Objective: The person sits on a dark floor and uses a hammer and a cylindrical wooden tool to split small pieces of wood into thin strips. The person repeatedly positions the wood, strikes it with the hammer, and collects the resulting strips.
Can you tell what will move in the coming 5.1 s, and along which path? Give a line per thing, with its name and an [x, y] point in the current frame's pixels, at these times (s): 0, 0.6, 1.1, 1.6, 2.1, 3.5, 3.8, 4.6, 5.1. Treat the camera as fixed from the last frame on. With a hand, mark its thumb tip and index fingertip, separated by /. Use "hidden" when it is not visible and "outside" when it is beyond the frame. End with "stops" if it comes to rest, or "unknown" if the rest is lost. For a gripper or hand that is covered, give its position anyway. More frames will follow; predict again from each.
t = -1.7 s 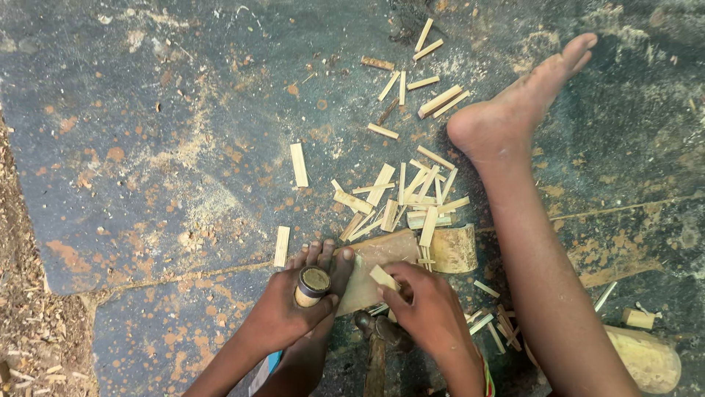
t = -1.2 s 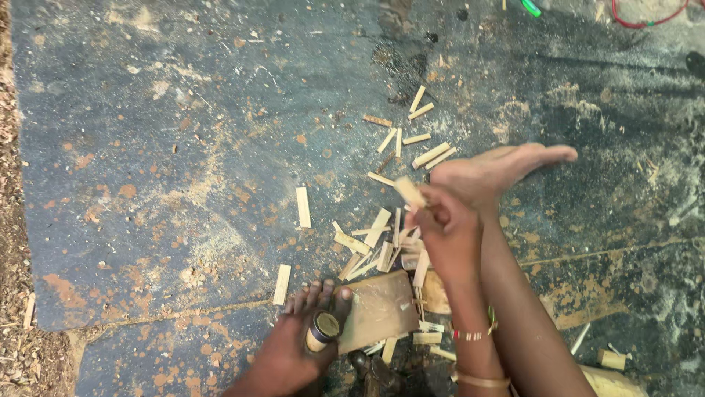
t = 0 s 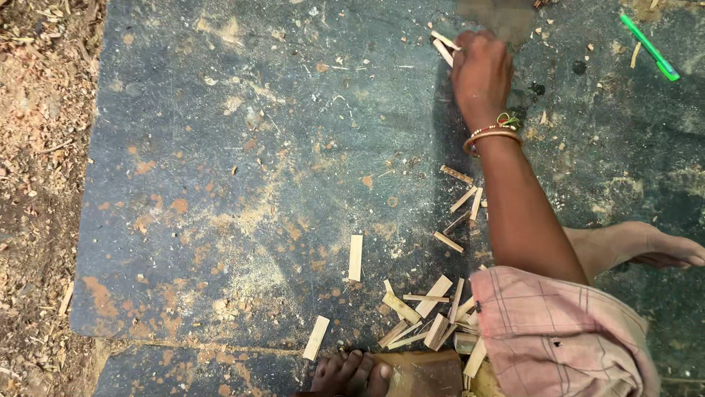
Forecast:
chisel with a round metal-ringed wooden handle: [342, 393] outside [353, 392] outside [351, 384] [351, 378] [348, 374] [341, 372] [353, 373]
flat pale wood strip: [445, 40] [434, 198] [433, 226] stops
narrow pale wood strip: [443, 52] [471, 201] [438, 195] [452, 224] stops
thin wood sliver: [448, 241] [448, 241] [448, 241] [448, 241] [463, 269] hidden [441, 352] stops
short round bamboo chunk: [483, 379] [483, 379] [483, 379] [483, 379] [483, 379] [483, 379] [483, 379] [523, 376] [529, 381]
left hand: [384, 375]/[377, 360] outside/[369, 334] outside/[370, 339] outside/[375, 347] outside/[373, 343] outside/[365, 387] outside/[359, 386] [358, 394]/[358, 369] [366, 396]/[363, 371]
right hand: [463, 50]/[462, 38] [456, 197]/[449, 188] [456, 193]/[451, 185] [472, 238]/[469, 224] [471, 279]/[475, 272] [508, 381]/[502, 347] [529, 377]/[528, 349] [509, 389]/[547, 365] [473, 346]/[443, 317]

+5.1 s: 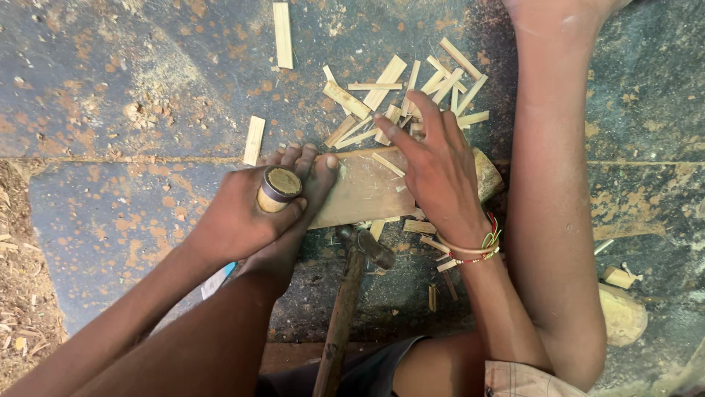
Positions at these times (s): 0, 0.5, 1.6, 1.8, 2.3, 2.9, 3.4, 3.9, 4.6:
chisel with a round metal-ringed wooden handle: [280, 189] [265, 183] [208, 205] [221, 201] [258, 201] [274, 205] [275, 200] [274, 202] [253, 198]
small pale wood block: [388, 124] [400, 127] [398, 124] [389, 135] [325, 187] [333, 199] [335, 194] [347, 191] [336, 193]
left hand: [297, 209]/[293, 188] [283, 205]/[281, 182] [255, 240]/[255, 197] [255, 234]/[247, 192] [284, 217]/[248, 174] [291, 227]/[275, 171] [287, 222]/[268, 163] [287, 228]/[279, 166] [270, 235]/[264, 191]
right hand: [418, 147]/[383, 114] [409, 135]/[411, 115] [372, 118]/[380, 111] [355, 131]/[373, 112] [323, 205]/[321, 177] [328, 203]/[328, 186] [320, 196]/[336, 171] [323, 191]/[344, 182] [375, 218]/[376, 179]

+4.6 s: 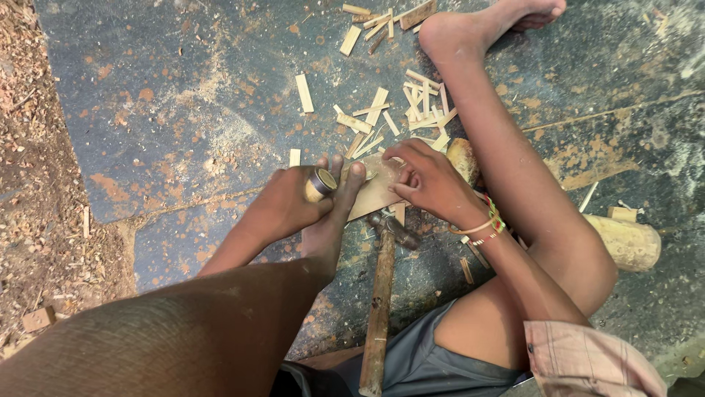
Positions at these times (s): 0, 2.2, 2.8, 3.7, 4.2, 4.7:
chisel with a round metal-ringed wooden handle: [319, 184] hidden [485, 125] [417, 128] [405, 150] [395, 168]
left hand: [334, 201]/[324, 184] [405, 157]/[398, 131] [371, 165]/[349, 136] [437, 156]/[433, 97] [448, 189]/[442, 134] [430, 184]/[432, 152]

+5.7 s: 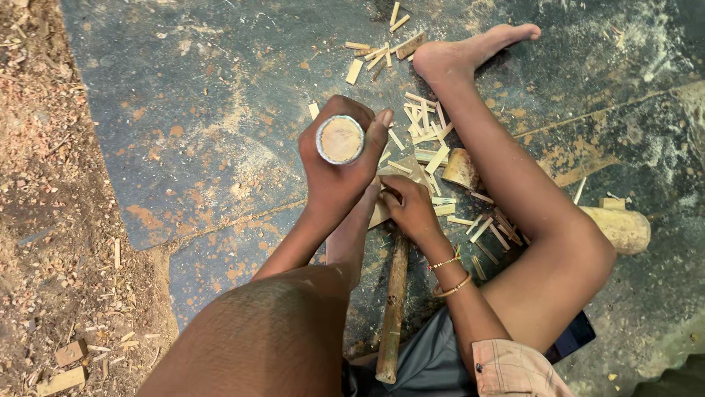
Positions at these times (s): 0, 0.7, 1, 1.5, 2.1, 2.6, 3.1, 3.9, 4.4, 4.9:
chisel with a round metal-ringed wooden handle: [340, 140] [354, 147] [372, 150] [378, 146] [434, 159] [435, 160] [436, 151] hidden hidden [332, 133]
left hand: [383, 120]/[367, 134] [398, 132]/[380, 143] [417, 139]/[397, 149] [432, 136]/[405, 148] [475, 167]/[450, 162] [471, 165]/[448, 154] [469, 161]/[444, 155] [433, 186]/[433, 131] [430, 185]/[435, 160] [393, 127]/[376, 139]
right hand: [383, 195]/[380, 178] [378, 191]/[392, 189] [377, 193]/[383, 182] [377, 196]/[383, 183] [392, 202]/[399, 173] [394, 202]/[401, 180] [407, 196]/[412, 179] [348, 131]/[367, 120] [315, 150]/[324, 127] [381, 210]/[387, 188]

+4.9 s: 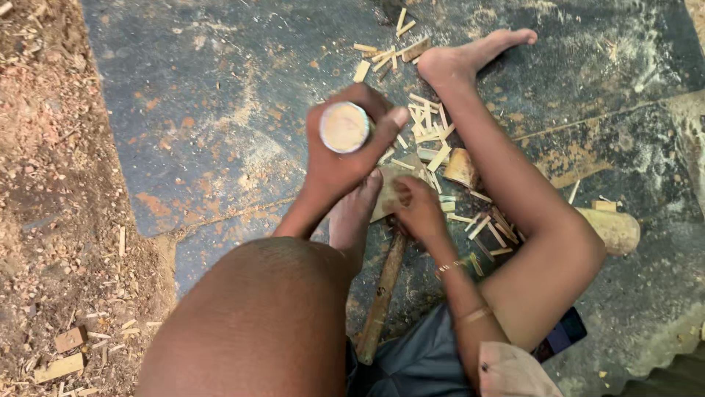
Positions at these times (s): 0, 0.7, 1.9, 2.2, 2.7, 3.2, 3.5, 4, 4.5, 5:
chisel with a round metal-ringed wooden handle: [345, 128] [379, 129] [448, 140] [442, 142] [452, 149] [455, 147] [432, 158] [370, 165] [368, 162] [368, 168]
wooden-handled hammer: [383, 289] [383, 289] [419, 286] [435, 286] [519, 257] [569, 279] [514, 227] [436, 284] [428, 288] [428, 288]
left hand: [402, 122]/[386, 134] [437, 124]/[412, 135] [477, 146]/[467, 136] [473, 148]/[458, 144] [477, 156]/[481, 131] [469, 167]/[472, 130] [447, 177]/[455, 151] [422, 141]/[395, 155] [413, 136]/[389, 152] [414, 142]/[390, 156]
right hand: [390, 207]/[396, 186] [399, 187]/[395, 176] [399, 259]/[404, 250] [418, 259]/[420, 240] [517, 253]/[545, 198] [579, 239]/[562, 252] [502, 250]/[497, 235] [429, 284]/[436, 247] [400, 189]/[401, 180] [399, 187]/[400, 178]

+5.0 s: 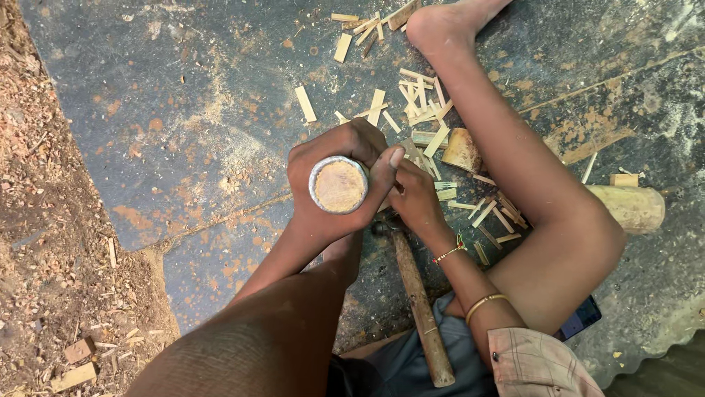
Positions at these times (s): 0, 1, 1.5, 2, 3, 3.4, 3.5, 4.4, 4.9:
chisel with a round metal-ringed wooden handle: [338, 185] [444, 149] [442, 150] [461, 163] [438, 167] [373, 137] [342, 164] [360, 199] [351, 202]
wooden-handled hammer: [416, 293] [416, 293] [416, 293] [419, 306] [687, 364] [501, 251] [479, 279] [416, 286] [416, 286]
left hand: [394, 150]/[364, 169] [486, 157]/[454, 151] [479, 158]/[449, 147] [477, 189]/[470, 161] [460, 191]/[443, 164] [416, 146]/[386, 146] [393, 139]/[369, 146] [373, 216]/[356, 156] [363, 214]/[356, 160]
right hand: [386, 179]/[386, 169] [402, 187]/[415, 166] [406, 186]/[416, 167] [389, 272]/[416, 247] [515, 286]/[514, 245] [461, 272]/[457, 238] [448, 289]/[454, 239] [395, 181]/[395, 174] [385, 175]/[380, 165]

